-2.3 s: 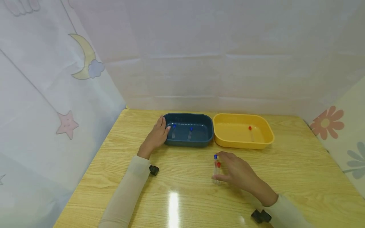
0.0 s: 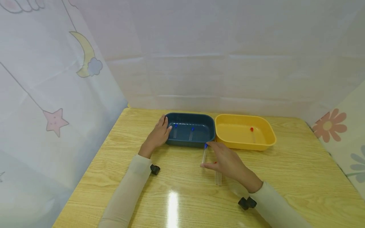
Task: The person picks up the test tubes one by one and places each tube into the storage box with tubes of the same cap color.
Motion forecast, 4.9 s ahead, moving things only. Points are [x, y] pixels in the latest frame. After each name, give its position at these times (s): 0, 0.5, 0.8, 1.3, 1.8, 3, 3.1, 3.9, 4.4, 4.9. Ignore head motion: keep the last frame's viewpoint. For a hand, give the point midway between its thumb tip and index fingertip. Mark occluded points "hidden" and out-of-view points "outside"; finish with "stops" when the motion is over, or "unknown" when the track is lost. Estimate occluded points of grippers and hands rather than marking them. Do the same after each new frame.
blue-capped test tube: [205, 155] [204, 153] [203, 151] [201, 146] [199, 141] [195, 135] [195, 135] [195, 134] [197, 132] [197, 130]
right hand: [207, 154] [207, 153] [207, 151] [205, 146] [203, 141] [198, 135] [198, 135] [198, 134] [200, 131] [200, 130]

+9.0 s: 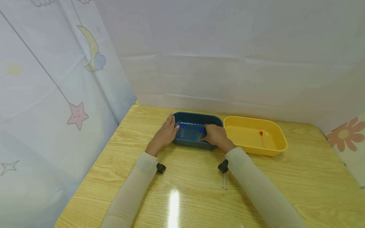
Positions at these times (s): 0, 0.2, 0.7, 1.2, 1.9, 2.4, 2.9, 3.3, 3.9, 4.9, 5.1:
right hand: [206, 136] [206, 136] [206, 136] [206, 136] [205, 135] [205, 130] [205, 130] [208, 132] [213, 137] [219, 146] [220, 148]

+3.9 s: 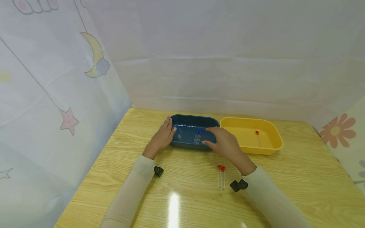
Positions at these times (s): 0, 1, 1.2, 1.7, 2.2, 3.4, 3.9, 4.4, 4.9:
right hand: [208, 137] [214, 145] [215, 148] [218, 152] [220, 157] [223, 165] [223, 166] [225, 171] [224, 174]

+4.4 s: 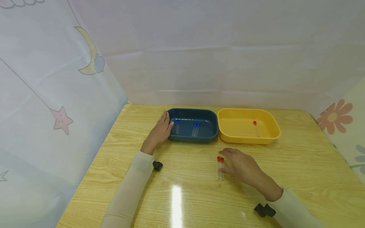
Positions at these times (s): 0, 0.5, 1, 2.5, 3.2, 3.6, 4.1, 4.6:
red-capped test tube: [218, 168] [218, 168] [219, 168] [220, 163] [224, 154] [232, 146] [237, 140] [241, 135]
right hand: [223, 163] [223, 166] [223, 168] [224, 163] [229, 154] [237, 146] [242, 141] [246, 137]

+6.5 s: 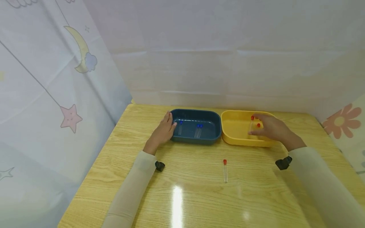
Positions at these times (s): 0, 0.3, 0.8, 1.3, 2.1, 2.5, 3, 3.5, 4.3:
right hand: [255, 125] [253, 129] [253, 131] [253, 131] [253, 133] [253, 135] [255, 127] [259, 124] [261, 131]

